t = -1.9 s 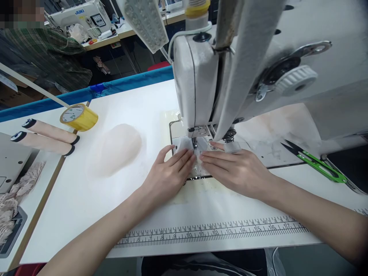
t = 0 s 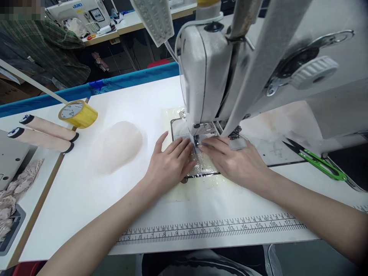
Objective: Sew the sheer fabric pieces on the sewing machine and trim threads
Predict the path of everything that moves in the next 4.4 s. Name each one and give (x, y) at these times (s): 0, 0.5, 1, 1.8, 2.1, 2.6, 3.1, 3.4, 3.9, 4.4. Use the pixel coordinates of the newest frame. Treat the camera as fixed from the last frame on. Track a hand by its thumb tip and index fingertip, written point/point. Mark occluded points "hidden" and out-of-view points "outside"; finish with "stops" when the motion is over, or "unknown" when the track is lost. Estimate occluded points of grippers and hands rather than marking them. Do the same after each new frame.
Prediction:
sheer pale pink fabric piece: (196, 150) (196, 148) (201, 163) (197, 174) (199, 173) (198, 172) (195, 175) (195, 175) (200, 174) (200, 175)
left hand: (195, 159)/(196, 144) (193, 155)/(194, 140) (197, 178)/(213, 170) (184, 169)/(189, 163) (195, 165)/(197, 160) (200, 166)/(196, 156) (199, 168)/(180, 174) (197, 168)/(194, 167) (192, 165)/(206, 161) (193, 165)/(206, 162)
right hand: (214, 151)/(201, 147) (215, 150)/(203, 146) (218, 148)/(209, 151) (208, 168)/(203, 166) (198, 177)/(196, 154) (203, 173)/(200, 157) (204, 169)/(207, 164) (206, 166)/(205, 166) (209, 164)/(205, 163) (210, 166)/(207, 169)

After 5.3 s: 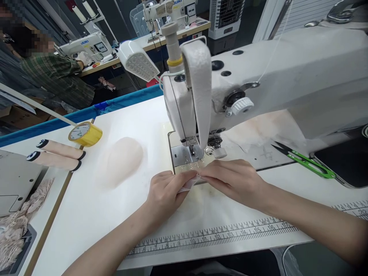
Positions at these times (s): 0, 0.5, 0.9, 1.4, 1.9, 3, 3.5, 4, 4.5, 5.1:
sheer pale pink fabric piece: (193, 184) (196, 196) (198, 197) (193, 178) (197, 170) (195, 167) (195, 165) (194, 171) (193, 165) (197, 167)
left hand: (191, 178)/(196, 175) (192, 183)/(199, 185) (195, 188)/(201, 188) (191, 178)/(189, 166) (195, 182)/(201, 172) (193, 172)/(198, 161) (192, 170)/(199, 159) (184, 186)/(189, 185) (193, 163)/(194, 164) (194, 180)/(201, 171)
right hand: (207, 175)/(200, 180) (210, 194)/(204, 194) (210, 197)/(208, 199) (200, 167)/(199, 171) (199, 160)/(200, 162) (200, 166)/(200, 155) (200, 164)/(200, 154) (205, 170)/(201, 173) (204, 157)/(200, 158) (207, 169)/(205, 174)

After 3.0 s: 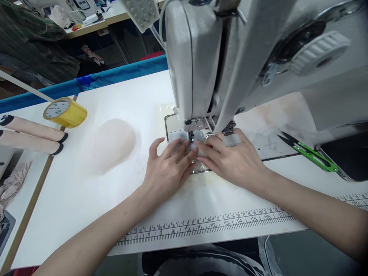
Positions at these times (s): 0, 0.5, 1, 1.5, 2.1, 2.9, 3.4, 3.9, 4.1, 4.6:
left hand: (192, 161)/(198, 149) (191, 158)/(199, 146) (182, 175)/(187, 174) (193, 151)/(193, 152) (193, 169)/(200, 159) (186, 158)/(199, 147) (185, 162)/(196, 151) (185, 159)/(198, 148) (184, 157)/(195, 146) (188, 157)/(194, 145)
right hand: (200, 154)/(200, 142) (200, 152)/(200, 142) (206, 159)/(201, 162) (206, 145)/(201, 146) (208, 158)/(205, 163) (208, 148)/(201, 152) (201, 155)/(197, 148) (202, 153)/(196, 146) (203, 151)/(195, 145) (202, 150)/(194, 142)

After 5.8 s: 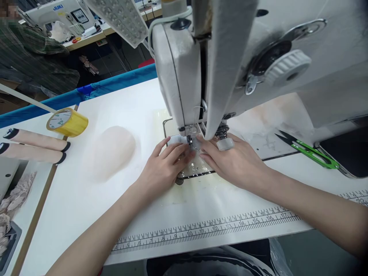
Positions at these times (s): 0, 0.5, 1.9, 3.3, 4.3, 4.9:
sheer pale pink fabric piece: (194, 152) (194, 153) (193, 154) (188, 147) (187, 187) (144, 238)
left hand: (181, 159)/(194, 152) (179, 160)/(192, 153) (182, 165)/(193, 156) (180, 152)/(183, 137) (183, 216)/(174, 207) (131, 227)/(141, 209)
right hand: (203, 151)/(200, 143) (201, 152)/(201, 149) (209, 157)/(203, 162) (201, 158)/(195, 149) (198, 188)/(193, 183) (141, 225)/(134, 222)

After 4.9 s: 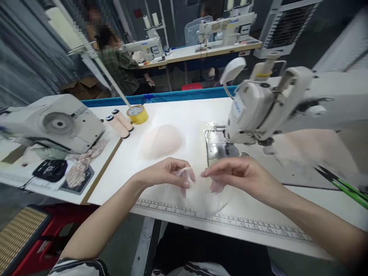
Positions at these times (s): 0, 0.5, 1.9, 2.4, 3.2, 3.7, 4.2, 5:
sheer pale pink fabric piece: (201, 192) (162, 136) (163, 141) stops
sheer pale pink fabric piece: hidden hidden (295, 157) (330, 219) (249, 196) (235, 176) (232, 175) (233, 174)
left hand: (192, 182)/(193, 178) (159, 122)/(159, 125) (259, 190)/(268, 189) (285, 171)/(287, 156) (238, 177)/(232, 191) (232, 169)/(227, 169) (226, 163)/(230, 163) (227, 164)/(234, 162)
right hand: (212, 175)/(203, 175) (174, 136)/(172, 121) (298, 144)/(286, 147) (299, 204)/(326, 213) (240, 172)/(251, 193) (238, 165)/(239, 169) (241, 165)/(238, 165) (242, 167)/(237, 166)

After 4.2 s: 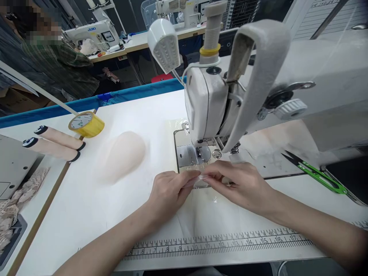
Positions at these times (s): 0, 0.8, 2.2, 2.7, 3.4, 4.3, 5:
sheer pale pink fabric piece: (200, 193) (200, 194) (205, 202) (204, 180) (204, 174) stops
left hand: (193, 177)/(198, 175) (194, 179)/(201, 174) (203, 188)/(199, 191) (198, 180)/(205, 173) (201, 179)/(205, 165) (203, 179)/(205, 162) (202, 180)/(204, 167)
right hand: (208, 177)/(205, 178) (209, 182)/(203, 183) (214, 186)/(212, 192) (206, 165)/(204, 170) (209, 168)/(207, 159) (212, 164)/(210, 160) (217, 173)/(214, 171)

